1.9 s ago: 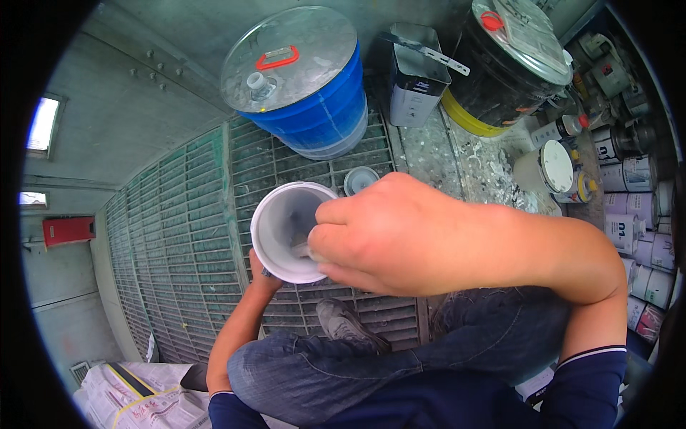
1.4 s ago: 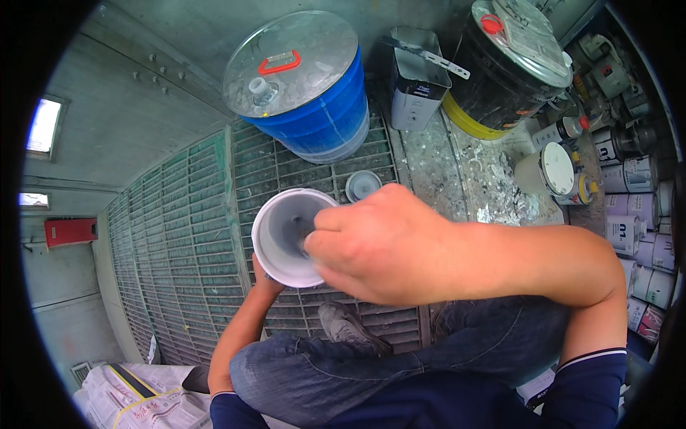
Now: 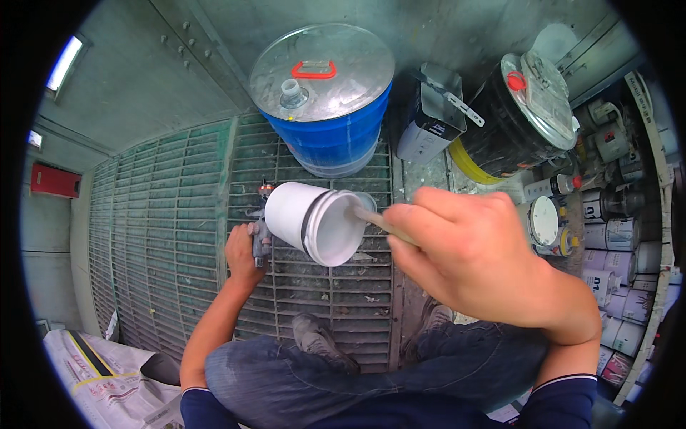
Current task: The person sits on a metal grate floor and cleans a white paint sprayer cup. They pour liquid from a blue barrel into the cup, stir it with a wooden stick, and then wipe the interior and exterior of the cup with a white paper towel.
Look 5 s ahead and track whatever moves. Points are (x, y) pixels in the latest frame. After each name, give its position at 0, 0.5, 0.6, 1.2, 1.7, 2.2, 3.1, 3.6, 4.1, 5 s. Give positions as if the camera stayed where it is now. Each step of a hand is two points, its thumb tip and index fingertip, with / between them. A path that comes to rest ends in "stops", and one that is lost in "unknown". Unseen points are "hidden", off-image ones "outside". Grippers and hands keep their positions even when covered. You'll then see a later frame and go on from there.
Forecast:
paint spray gun with white cup: (298, 220) (311, 220) (311, 220) (297, 239) (291, 245) (333, 204) (334, 221) (322, 207) (312, 219) (296, 240)
wooden-handled paintbrush: (381, 222) (347, 212) (341, 206) (325, 255) (320, 265) (377, 166) (357, 213) (364, 216) (410, 152) (336, 254)
left hand: (264, 237)/(256, 229) (296, 256)/(290, 244) (295, 257)/(291, 244) (285, 260)/(287, 245) (285, 260)/(287, 246) (301, 251)/(293, 244) (298, 263)/(288, 264) (294, 257)/(287, 262) (287, 266)/(279, 274) (279, 265)/(279, 255)
right hand: (400, 242)/(400, 227) (352, 227)/(347, 212) (358, 225)/(356, 211) (349, 263)/(352, 254) (342, 270)/(347, 261) (409, 175)/(400, 154) (384, 214)/(380, 199) (388, 224)/(381, 208) (446, 156)/(436, 140) (353, 246)/(354, 240)

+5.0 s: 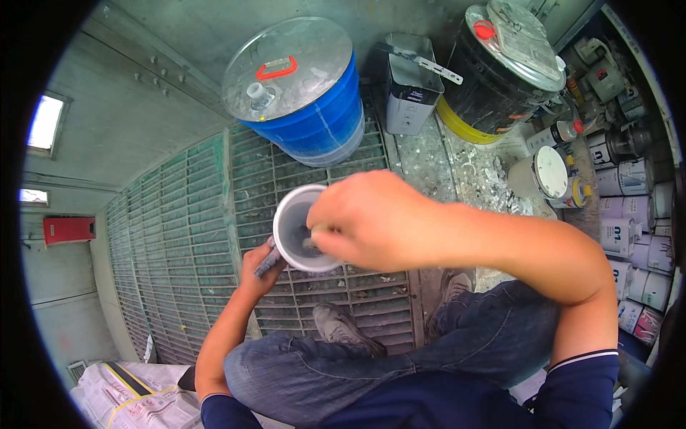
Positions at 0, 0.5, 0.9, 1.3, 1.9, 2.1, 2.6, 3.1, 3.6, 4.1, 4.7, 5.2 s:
paint spray gun with white cup: (298, 233) (287, 216) (280, 217) (269, 212) (273, 211) (265, 213) (261, 219) (290, 244) (286, 268) (278, 273) (283, 256) (289, 232)
wooden-handled paintbrush: (315, 238) (335, 152) (341, 139) (332, 151) (309, 155) (320, 170) (348, 164) (318, 215) (304, 255) (295, 251) (293, 252) (309, 237)
left hand: (285, 260)/(284, 250) (280, 266)/(274, 284) (272, 267)/(268, 283) (262, 265)/(263, 277) (267, 262)/(265, 274) (264, 266)/(267, 272) (265, 275)/(272, 271) (283, 284)/(282, 276) (276, 278)/(275, 266) (276, 268)/(273, 257) (263, 255)/(257, 255) (260, 248)/(250, 247)
right hand: (331, 228)/(331, 222) (364, 159)/(349, 138) (373, 144)/(364, 132) (371, 133)/(360, 130) (349, 149)/(341, 151) (358, 141)/(348, 142) (374, 140)/(371, 143) (348, 197)/(338, 183) (354, 264)/(350, 250) (351, 276)/(341, 262) (327, 281)/(304, 261) (330, 247)/(318, 226)

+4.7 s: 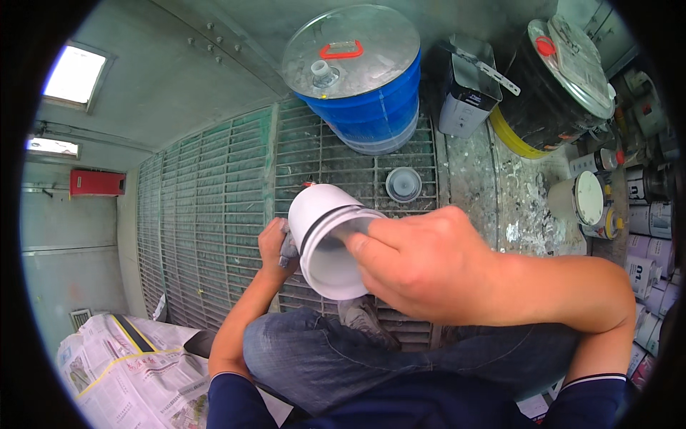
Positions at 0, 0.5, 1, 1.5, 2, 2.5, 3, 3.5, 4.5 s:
paint spray gun with white cup: (322, 236) (332, 213) (342, 194) (323, 180) (314, 156) (329, 166) (345, 190) (358, 188) (364, 173)
wooden-handled paintbrush: (347, 232) (365, 219) (404, 177) (420, 122) (429, 132) (448, 95) (413, 159) (439, 109) (411, 169)
left hand: (301, 232)/(295, 232) (300, 225)/(290, 223) (306, 225)/(296, 223) (307, 227)/(299, 216) (310, 218)/(307, 231) (324, 222)/(318, 228) (330, 234)/(328, 219) (329, 233)/(324, 224) (338, 225)/(334, 226)
right hand: (376, 265)/(358, 242) (385, 232)/(376, 210) (442, 193)/(417, 171) (454, 128)/(443, 112) (442, 128)/(438, 126) (475, 87)/(466, 83) (431, 161)/(421, 145) (462, 92)/(454, 95) (421, 165)/(420, 159)

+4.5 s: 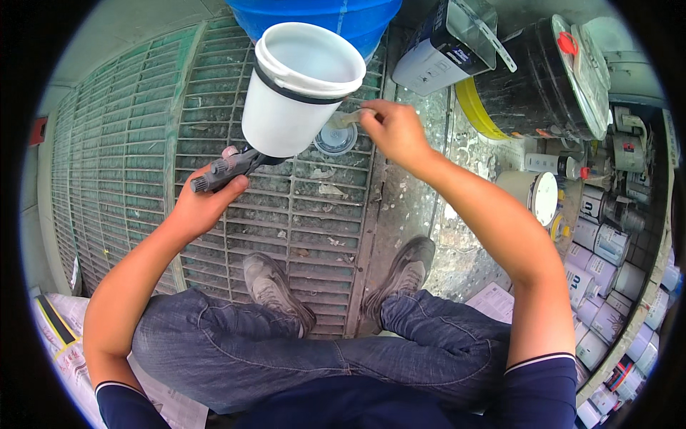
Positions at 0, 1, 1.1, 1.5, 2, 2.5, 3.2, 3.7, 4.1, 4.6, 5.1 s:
paint spray gun with white cup: (287, 113) (287, 101) (286, 102) (284, 106) (296, 117) (299, 116) (293, 121) (284, 116) (278, 83) (307, 28) outside
wooden-handled paintbrush: (349, 117) (335, 127) (338, 124) (339, 121) (353, 124) (373, 118) (359, 141) (360, 126) (399, 99) (440, 81) (542, 55)
round translucent cup lid: (336, 135) (336, 135) (336, 135) (336, 135) (336, 135) (336, 135) (330, 146) (328, 139) (350, 114) (392, 99) (514, 43)
left hand: (244, 181)/(239, 180) (241, 175)/(235, 177) (241, 175)/(235, 176) (239, 177)/(234, 174) (245, 186)/(236, 185) (246, 188)/(241, 183) (242, 191)/(239, 184) (239, 186)/(235, 185) (239, 177)/(236, 179) (261, 155)/(252, 167) (375, 48)/(351, 65)
right hand: (364, 114)/(364, 107) (345, 129)/(341, 115) (344, 129)/(340, 116) (342, 128)/(340, 117) (355, 125)/(353, 121) (391, 125)/(382, 124) (339, 152)/(343, 158) (338, 151)/(342, 151) (368, 127)/(375, 130) (405, 108)/(421, 122) (508, 59)/(514, 83)

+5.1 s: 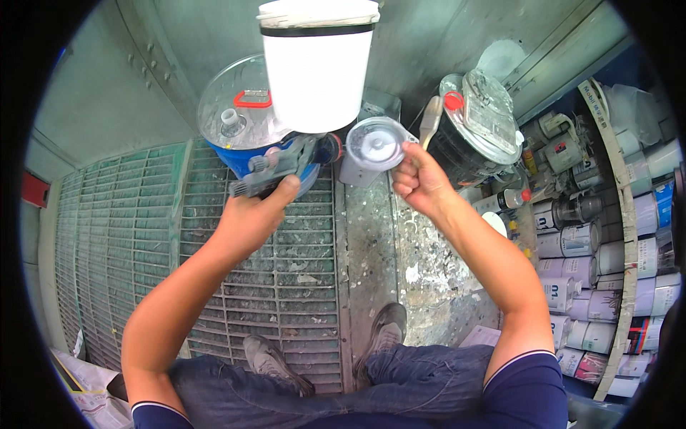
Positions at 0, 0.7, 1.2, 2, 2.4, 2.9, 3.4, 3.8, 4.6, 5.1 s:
paint spray gun with white cup: (313, 91) (319, 74) (293, 82) (237, 184) (232, 180) (231, 190) (247, 212) (257, 222) (238, 293) (231, 289)
wooden-handled paintbrush: (429, 127) (390, 114) (373, 188) (312, 258) (303, 263) (328, 208) (322, 214) (339, 218) (351, 242) (269, 271)
round translucent cup lid: (378, 144) (384, 106) (373, 139) (302, 213) (294, 231) (304, 232) stops
left hand: (297, 180)/(288, 191) (309, 154)/(305, 174) (272, 168)/(266, 185) (222, 267)/(218, 272) (219, 263)/(215, 274) (215, 263)/(211, 273) (220, 276)/(215, 281) (226, 282)/(220, 281) (225, 298)/(224, 272) (223, 295)/(221, 275)
right hand: (403, 144)/(414, 159) (403, 129)/(411, 114) (400, 168)/(398, 158) (335, 232)/(325, 223) (325, 248)/(321, 234) (317, 233)/(321, 234) (320, 238)/(333, 234) (356, 219)/(357, 217) (358, 282)/(344, 224) (304, 301)/(303, 289)

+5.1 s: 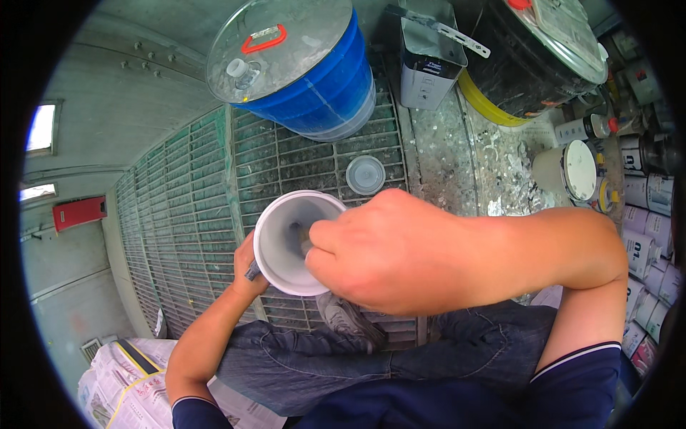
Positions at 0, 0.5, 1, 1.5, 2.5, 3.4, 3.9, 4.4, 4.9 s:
paint spray gun with white cup: (292, 247) (284, 238) (291, 236) (303, 227) (302, 191) (268, 189) (287, 193) (298, 185) (310, 180)
wooden-handled paintbrush: (307, 242) (293, 240) (295, 217) (349, 251) (352, 119) (416, 138) (415, 142) (406, 149) (407, 147)
left hand: (283, 255)/(278, 234) (283, 257)/(278, 237) (273, 249)/(271, 235) (264, 241)/(256, 230) (287, 246)/(282, 258) (278, 244)/(275, 252) (278, 246)/(274, 242) (280, 243)/(273, 240) (285, 239)/(276, 233)
right hand: (356, 274)/(350, 262) (329, 262)/(337, 250) (321, 241)/(331, 228) (389, 247)/(393, 238) (380, 126)/(372, 104) (425, 130)/(429, 126) (426, 134)/(431, 129) (418, 140)/(421, 134) (421, 139)/(420, 134)

